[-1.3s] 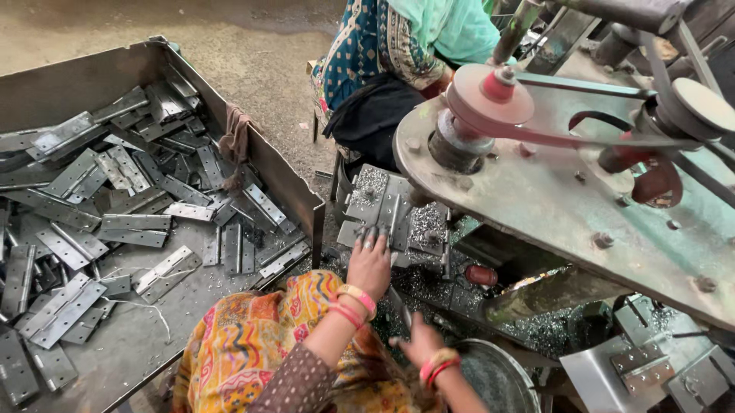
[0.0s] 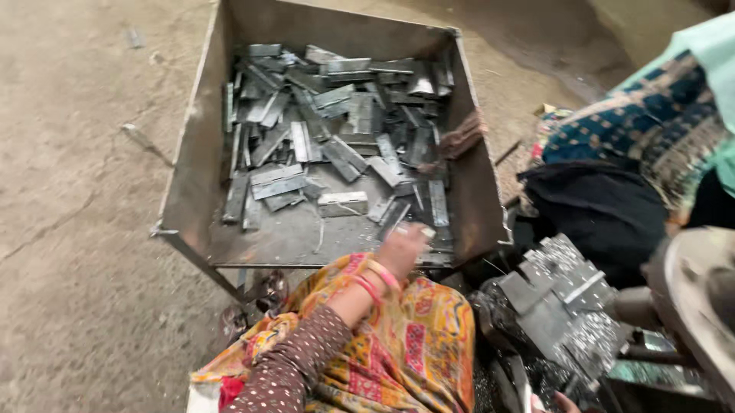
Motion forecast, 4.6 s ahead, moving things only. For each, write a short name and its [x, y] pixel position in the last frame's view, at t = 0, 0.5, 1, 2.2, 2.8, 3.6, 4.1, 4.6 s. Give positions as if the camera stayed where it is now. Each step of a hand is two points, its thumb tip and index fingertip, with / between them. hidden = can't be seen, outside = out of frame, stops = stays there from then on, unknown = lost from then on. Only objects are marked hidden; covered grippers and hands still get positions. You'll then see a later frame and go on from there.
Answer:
steel hinge: [278, 181] [278, 181] [272, 184] [554, 317] [553, 318] [554, 312] [560, 310] [561, 311]
metal drill press lever: hidden hidden hidden [508, 378] [483, 384] [491, 383] [500, 376] [493, 382]
left hand: [418, 254]/[424, 244] [277, 191]/[277, 184] [281, 195]/[283, 187] [527, 334]/[526, 320] [523, 329]/[528, 317] [529, 323]/[531, 313] [531, 324]/[535, 314] [535, 319]/[537, 314]

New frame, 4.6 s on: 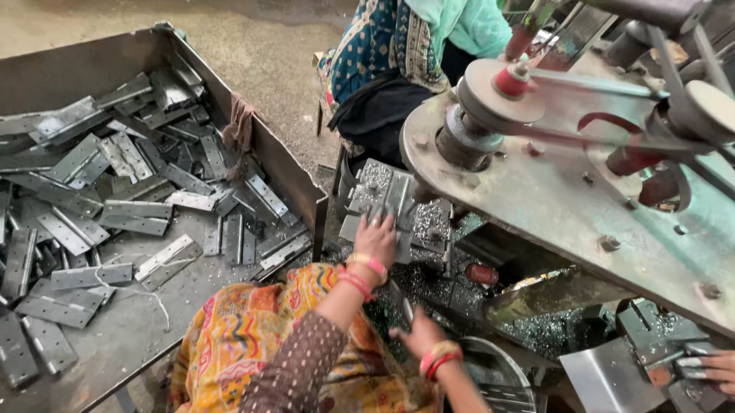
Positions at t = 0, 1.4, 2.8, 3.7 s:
metal drill press lever: [402, 303] [408, 294] [399, 318] [398, 308]
left hand: [391, 235]/[392, 229] [392, 260]/[391, 251] [392, 250]/[389, 237] [392, 251]/[388, 237]
right hand: [393, 331]/[415, 318] [417, 290]/[438, 275] [394, 334]/[412, 317] [394, 337]/[413, 321]

